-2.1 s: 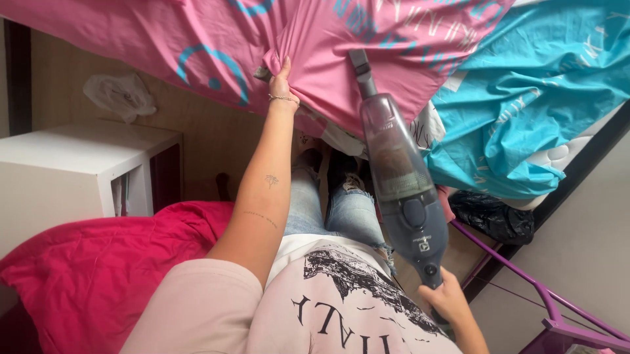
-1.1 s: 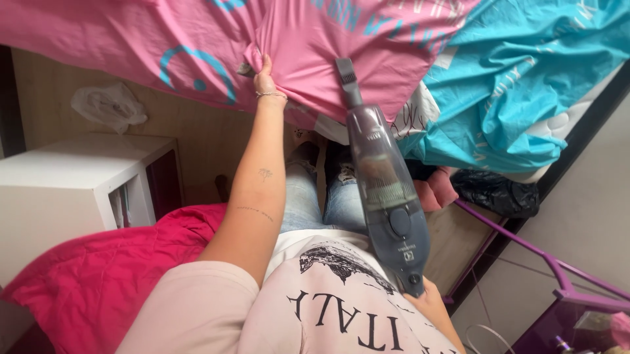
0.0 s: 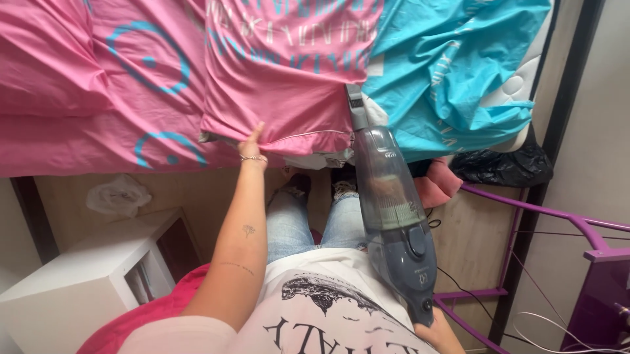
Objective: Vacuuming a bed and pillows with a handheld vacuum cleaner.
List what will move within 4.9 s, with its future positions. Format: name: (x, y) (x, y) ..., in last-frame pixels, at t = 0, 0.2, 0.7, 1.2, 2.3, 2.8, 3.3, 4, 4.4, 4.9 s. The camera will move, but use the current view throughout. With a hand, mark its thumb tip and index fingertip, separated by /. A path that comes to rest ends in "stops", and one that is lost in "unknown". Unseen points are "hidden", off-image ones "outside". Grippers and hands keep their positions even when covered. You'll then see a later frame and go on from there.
grey handheld vacuum cleaner: (394, 224) (402, 223) (425, 139) (427, 101) outside outside (238, 129) (245, 217) (292, 128) (309, 78)
pink pillow with lettering: (290, 39) (283, 33) (294, 22) (296, 26) (310, 26) (258, 48) (206, 350) outside (95, 339) (95, 339)
left hand: (263, 123)/(257, 122) (293, 123)/(296, 123) (287, 129)/(294, 125) (286, 129)/(293, 129) (298, 103)/(297, 124) (238, 135)/(237, 127) outside outside outside (165, 182)/(151, 195)
right hand: (414, 326)/(413, 317) (417, 319)/(416, 302) (455, 235)/(452, 229) (460, 193)/(457, 188) (497, 95)/(502, 106) (462, 87)/(469, 77) (357, 157)/(359, 149) (355, 225)/(355, 218) (394, 178)/(394, 167) (396, 149)/(400, 142)

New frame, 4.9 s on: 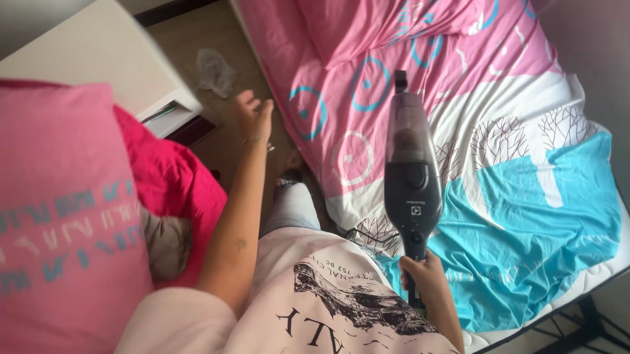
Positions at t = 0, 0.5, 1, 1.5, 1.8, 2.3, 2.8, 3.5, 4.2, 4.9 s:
grey handheld vacuum cleaner: (411, 172) (387, 160) (354, 193) (376, 211) (429, 196) (421, 183) (399, 154) (407, 126) (429, 81) (444, 78)
pink pillow with lettering: (384, 20) (365, 10) (374, 9) (367, 17) (383, 46) (381, 43) (387, 48) (390, 42) (390, 31) (390, 38)
left hand: (269, 100)/(250, 91) (312, 52)/(309, 62) (335, 16)/(300, 32) (335, 41)/(318, 49) (341, 123)/(335, 132) (350, 131)/(342, 137) (351, 128)/(348, 133) (348, 133)/(344, 139) (346, 137)/(340, 143) (344, 136)/(340, 145)
right hand: (400, 260)/(405, 260) (368, 251)/(377, 249) (342, 274)/(353, 263) (337, 289)/(341, 280) (366, 266)/(369, 263) (379, 256)/(384, 255) (374, 228)/(378, 226) (383, 190)/(386, 188) (401, 144)/(405, 143) (412, 145)/(413, 143)

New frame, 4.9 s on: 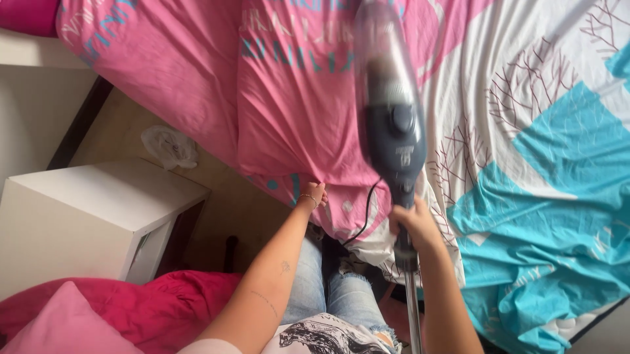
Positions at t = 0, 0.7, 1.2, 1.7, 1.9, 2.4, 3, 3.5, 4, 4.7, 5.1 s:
grey handheld vacuum cleaner: (391, 108) (394, 198) (395, 197) (400, 164) (407, 145) (417, 79) (434, 115) (417, 231) (394, 227) (392, 194) (394, 215)
pink pillow with lettering: (310, 64) (312, 56) (313, 58) (310, 63) (310, 61) (311, 59) (318, 67) (313, 72) stops
left hand: (326, 180)/(327, 192) (346, 139)/(345, 156) (349, 160)/(348, 171) (345, 172)/(341, 181) (345, 174)/(341, 184) (345, 178)/(343, 188) (336, 176)/(335, 178) (324, 148)/(325, 145) (342, 163)/(327, 163) (343, 170)/(336, 167) (342, 170)/(332, 166)
right hand: (393, 213)/(393, 209) (393, 304)/(398, 298) (392, 300)/(397, 292) (397, 264)/(402, 257) (403, 246)/(407, 240) (409, 180)/(414, 177) (424, 217)/(426, 218) (418, 344)/(421, 335) (402, 345)/(406, 335) (392, 298)/(397, 293) (396, 323)/(398, 314)

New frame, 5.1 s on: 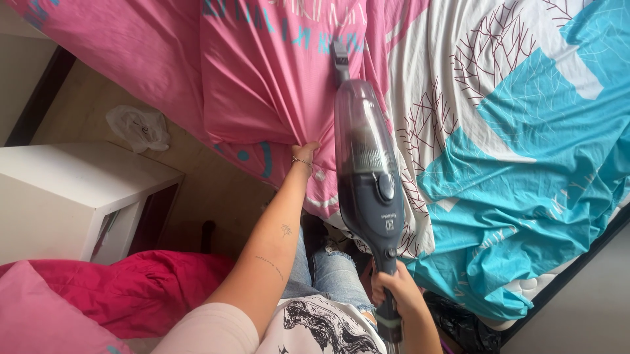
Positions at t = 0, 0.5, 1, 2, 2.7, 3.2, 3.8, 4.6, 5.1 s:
grey handheld vacuum cleaner: (369, 175) (374, 138) (396, 93) (359, 137) (355, 161) (337, 145) (341, 128) (346, 91) (338, 93)
pink pillow with lettering: (281, 44) (280, 38) (285, 43) (281, 15) (283, 14) (289, 11) (267, 1) (277, 10) (279, 12)
left hand: (320, 141)/(310, 139) (319, 143)/(310, 139) (320, 144)/(314, 142) (276, 112)/(275, 119) (266, 127)/(264, 135) (252, 126)/(251, 125) (259, 97)/(243, 93) (282, 89)/(281, 84) (283, 90)/(282, 86)
right hand: (374, 278)/(376, 270) (376, 238)/(380, 236) (392, 190)/(398, 186) (387, 245)/(389, 237) (391, 264)/(387, 243) (380, 248)/(378, 235) (375, 233)/(377, 226) (369, 199)/(374, 196) (368, 195)/(370, 191)

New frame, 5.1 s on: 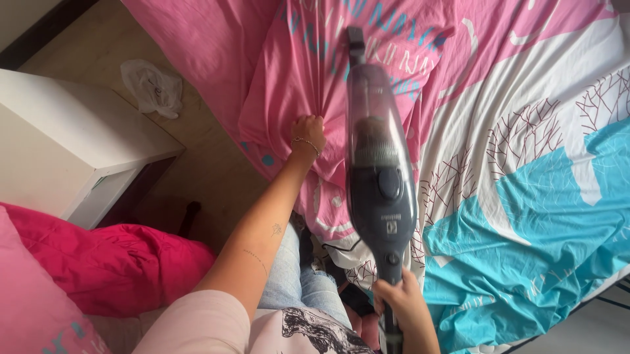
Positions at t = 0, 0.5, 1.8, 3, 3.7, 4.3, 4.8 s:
grey handheld vacuum cleaner: (380, 169) (370, 166) (377, 24) (388, 117) (387, 130) (374, 220) (363, 287)
pink pillow with lettering: (345, 59) (351, 58) (336, 52) (353, 50) (354, 51) (351, 68) (328, 92)
left hand: (318, 131)/(318, 126) (321, 131)/(318, 128) (319, 137)/(316, 137) (320, 143)/(316, 142) (319, 142)/(315, 142) (320, 182)/(309, 181) (321, 171)/(317, 171)
right hand: (376, 283)/(378, 278) (380, 278)/(383, 272) (371, 140)/(376, 141) (374, 217)/(378, 215) (371, 231)/(376, 231) (359, 323)/(365, 320) outside

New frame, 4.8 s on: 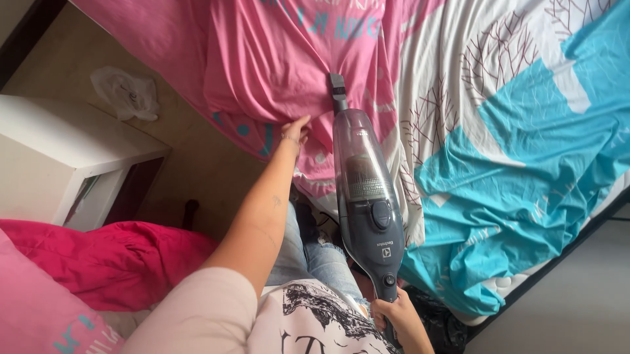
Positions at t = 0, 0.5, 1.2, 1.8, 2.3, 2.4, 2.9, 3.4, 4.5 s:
grey handheld vacuum cleaner: (369, 202) (376, 227) (356, 190) (343, 146) (377, 233) (374, 231) (366, 205) (382, 181) (356, 194)
pink pillow with lettering: (295, 34) (294, 41) (295, 37) (283, 54) (294, 57) (293, 56) (287, 54) (296, 52) (311, 37)
left hand: (310, 116)/(306, 119) (315, 119)/(312, 123) (313, 130)/(308, 133) (315, 129)/(311, 137) (313, 124)/(309, 133) (312, 125)/(310, 133) (308, 132)/(310, 138) (304, 138)/(301, 147) (216, 84)/(223, 94)
right hand: (372, 306)/(378, 300) (382, 336)/(383, 324) (386, 290)/(384, 276) (361, 249)/(365, 242) (396, 332)/(392, 316) (391, 330)/(389, 316) (373, 301)/(377, 295) (379, 275)/(381, 268) (412, 287)/(403, 268)

